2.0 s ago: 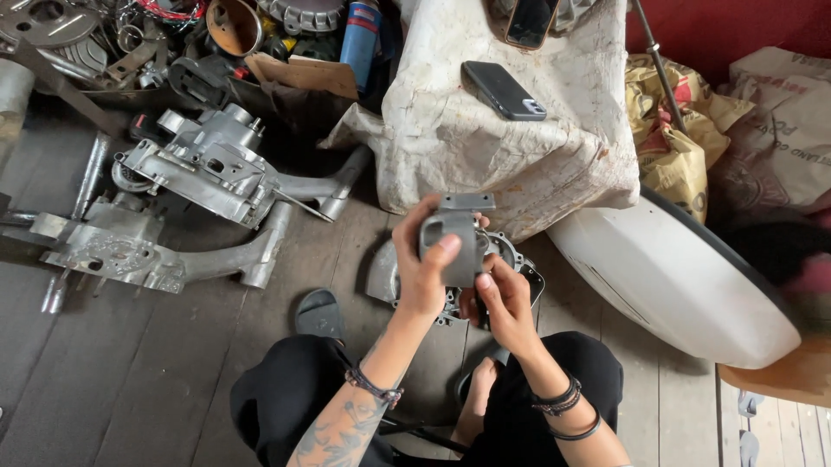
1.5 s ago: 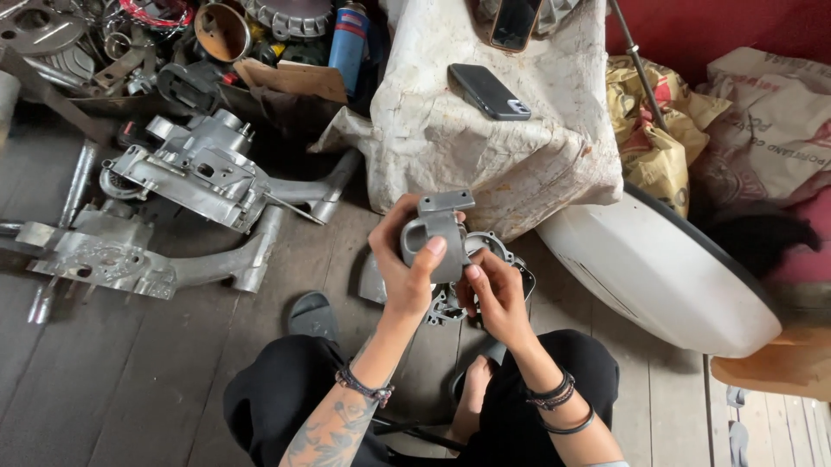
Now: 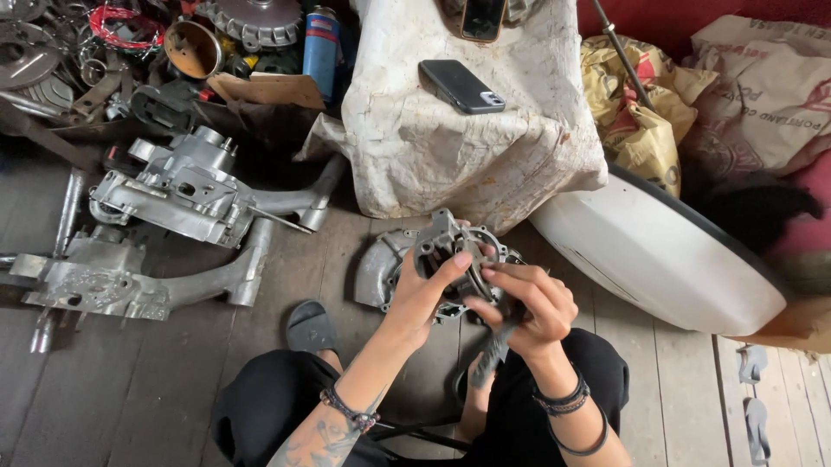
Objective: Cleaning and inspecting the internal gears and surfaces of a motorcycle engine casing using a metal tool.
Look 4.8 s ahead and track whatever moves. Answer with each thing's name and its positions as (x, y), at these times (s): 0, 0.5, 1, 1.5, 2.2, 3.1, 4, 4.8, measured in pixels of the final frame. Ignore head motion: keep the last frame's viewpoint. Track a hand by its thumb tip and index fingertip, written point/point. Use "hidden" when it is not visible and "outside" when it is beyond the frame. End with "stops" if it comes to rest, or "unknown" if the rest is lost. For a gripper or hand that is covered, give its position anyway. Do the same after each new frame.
small grey metal gear housing: (451, 257) (442, 270) (450, 294) (432, 293) (412, 301) (429, 312) (435, 297) (436, 298)
dark grey long-handled brush tool: (497, 348) (585, 356) (498, 398) (540, 445) (533, 326) (508, 355) (493, 351) (507, 340)
left hand: (469, 252)/(470, 226) (431, 277)/(471, 230) (440, 294)/(484, 253) (409, 290)/(466, 245) (394, 291)/(445, 270) (422, 300)/(451, 271) (433, 289)/(432, 263) (437, 288)/(436, 262)
right hand: (464, 298)/(483, 274) (522, 318)/(532, 280) (457, 371)/(499, 302) (496, 393)/(529, 331) (509, 340)/(505, 325) (467, 352)/(469, 343) (454, 359)/(460, 344) (472, 337)/(479, 333)

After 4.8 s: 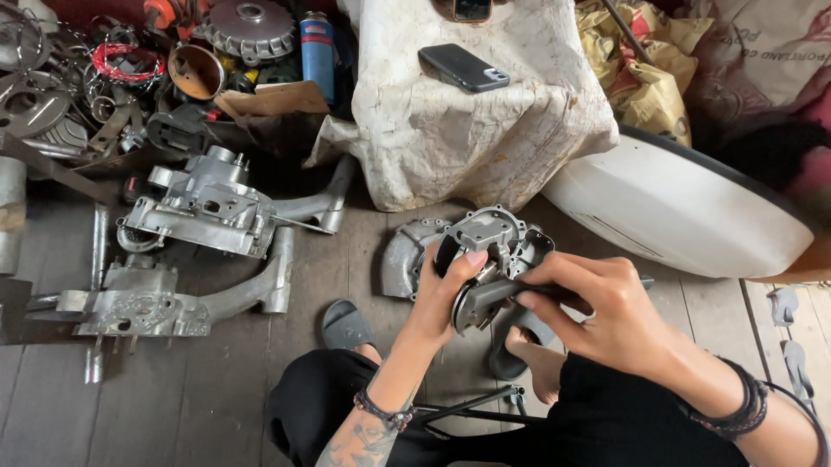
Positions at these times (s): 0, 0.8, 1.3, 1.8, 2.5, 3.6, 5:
small grey metal gear housing: (475, 267) (474, 266) (490, 282) (480, 281) (469, 281) (442, 271) (454, 269)
dark grey long-handled brush tool: (556, 291) (551, 307) (580, 283) (566, 269) (543, 280) (501, 332) (506, 328)
left hand: (478, 255)/(468, 235) (474, 257)/(468, 235) (500, 289)/(513, 266) (489, 288)/(503, 265) (473, 283)/(490, 253) (442, 268)/(464, 236) (472, 270)/(472, 235)
right hand: (521, 293)/(527, 289) (514, 311)/(523, 307) (537, 302)/(546, 289) (551, 282)/(550, 267) (532, 291)/(536, 279) (486, 328)/(507, 331) (492, 335)/(506, 340)

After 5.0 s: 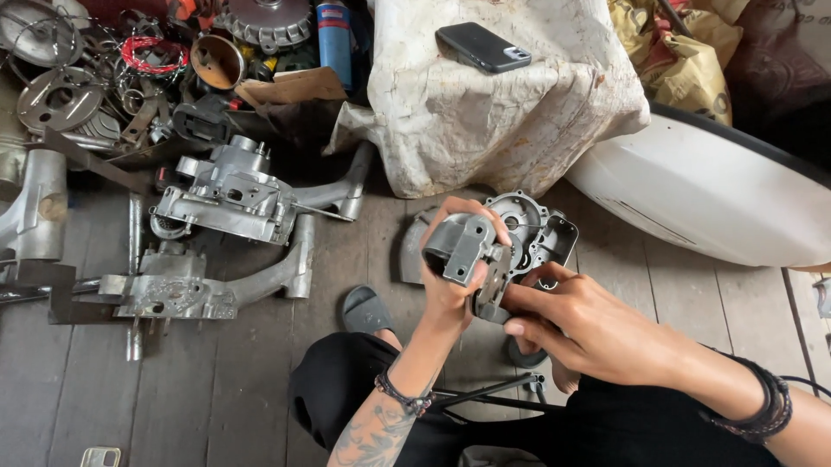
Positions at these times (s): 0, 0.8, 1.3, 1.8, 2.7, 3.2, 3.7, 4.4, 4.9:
small grey metal gear housing: (467, 258) (457, 259) (453, 263) (452, 275) (452, 260) (447, 262) (471, 272) (482, 275) (486, 273)
dark grey long-handled brush tool: (522, 318) (526, 320) (527, 317) (530, 308) (530, 314) (526, 331) (544, 325) (537, 306) (554, 317)
left hand: (486, 259)/(486, 223) (447, 250)/(481, 229) (446, 264)/(472, 227) (445, 290)/(467, 236) (425, 242)/(485, 233) (418, 240)/(482, 221) (456, 247)/(498, 217) (481, 253)/(504, 240) (484, 263)/(503, 230)
right hand: (507, 325)/(522, 330) (504, 334)/(512, 326) (511, 311)/(534, 315) (516, 299)/(539, 310) (518, 309)/(531, 337) (510, 328)/(529, 346) (530, 312)/(551, 323) (539, 306)/(556, 313) (540, 307)/(561, 321)

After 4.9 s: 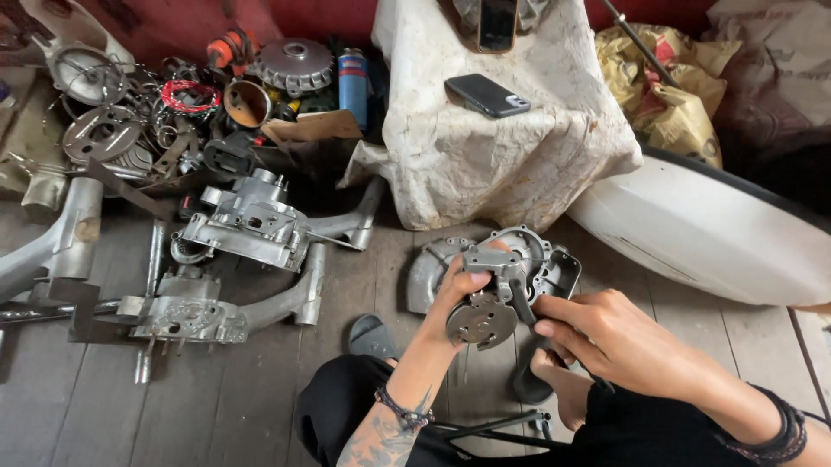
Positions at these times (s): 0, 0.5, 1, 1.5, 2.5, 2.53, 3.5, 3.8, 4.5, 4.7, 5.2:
small grey metal gear housing: (487, 296) (483, 288) (472, 280) (474, 250) (451, 258) (447, 255) (467, 270) (447, 265) (437, 273) (429, 271) (431, 266)
dark grey long-handled brush tool: (551, 337) (539, 357) (515, 377) (560, 308) (521, 339) (521, 338) (522, 317) (515, 315) (506, 330) (527, 350) (537, 327)
left hand: (485, 286)/(502, 256) (469, 251)/(511, 265) (450, 250)/(491, 257) (467, 251)/(454, 207) (429, 261)/(438, 209) (426, 260)/(432, 214) (492, 294)/(451, 251) (408, 247)/(430, 220) (379, 242)/(432, 243) (372, 240)/(419, 233) (389, 234)/(432, 228)
right hand: (537, 327)/(557, 341) (525, 341)/(532, 359) (503, 375)/(513, 402) (545, 295)/(555, 315) (503, 338)/(507, 336) (503, 337)/(506, 335) (504, 309)/(510, 316) (510, 318)/(507, 321) (506, 336)/(521, 336) (521, 359)/(532, 356) (545, 339)/(532, 321)

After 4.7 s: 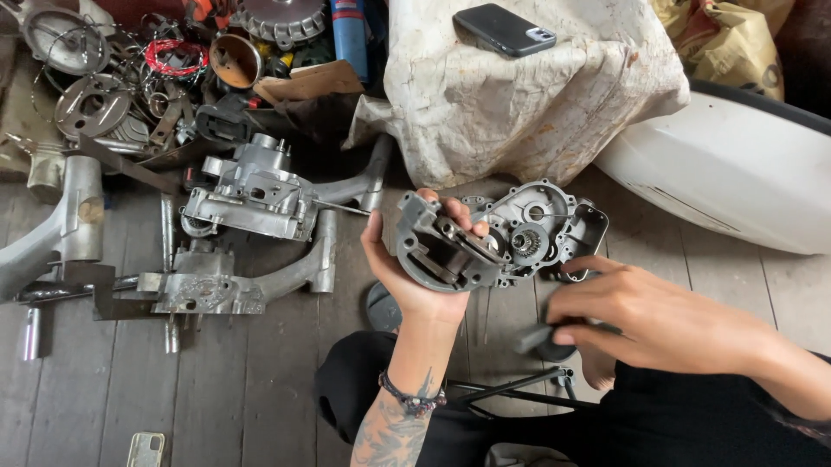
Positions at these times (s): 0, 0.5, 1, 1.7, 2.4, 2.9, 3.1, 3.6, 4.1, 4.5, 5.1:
small grey metal gear housing: (445, 246) (447, 239) (451, 247) (436, 240) (446, 241) (442, 242) (458, 232) (510, 248) (538, 252) (580, 233) (579, 228)
dark grey long-handled brush tool: (558, 330) (570, 304) (549, 300) (544, 280) (536, 307) (613, 266) (669, 206) (544, 197) (580, 196) (642, 179) (634, 171)
left hand: (378, 214)/(432, 204) (398, 204)/(447, 196) (417, 221)/(446, 207) (388, 221)/(421, 207) (405, 220)/(439, 203) (393, 211)/(431, 191) (408, 203)/(454, 180) (485, 195)/(504, 184) (513, 185)/(546, 171) (530, 197)/(572, 187) (541, 193)/(573, 173)
right hand: (551, 341)/(564, 335) (580, 319)/(564, 297) (558, 322)/(556, 289) (605, 304)/(564, 275) (574, 337)/(551, 321) (599, 293)/(622, 278) (634, 238)/(655, 248) (522, 246)/(521, 202) (574, 235)/(559, 204) (632, 221)/(615, 192) (625, 208)/(608, 188)

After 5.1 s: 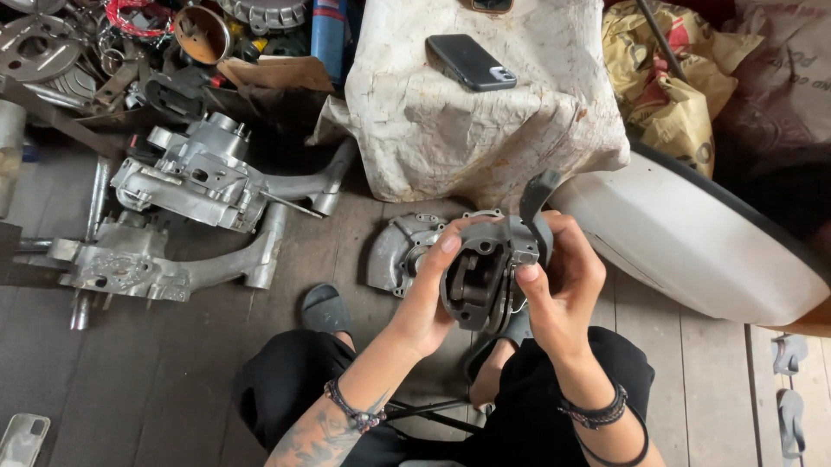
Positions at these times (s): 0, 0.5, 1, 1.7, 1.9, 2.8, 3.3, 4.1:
small grey metal gear housing: (487, 272) (441, 278) (452, 258) (456, 257) (456, 256) (446, 252) (442, 239) (461, 244)
dark grey long-handled brush tool: (540, 227) (490, 230) (498, 208) (492, 200) (491, 200) (571, 181) (508, 246) (509, 271)
left hand: (456, 232)/(496, 216) (408, 235)/(456, 218) (410, 216)/(460, 203) (421, 216)/(460, 219) (421, 212)/(460, 213) (431, 214)/(461, 194) (429, 201)/(432, 181) (448, 210)/(452, 194)
right hand: (522, 262)/(519, 238) (471, 273)/(482, 240) (482, 240)/(486, 219) (483, 235)/(487, 218) (476, 238)/(480, 213) (570, 209)/(545, 187) (509, 250)/(502, 248) (482, 269)/(500, 271)

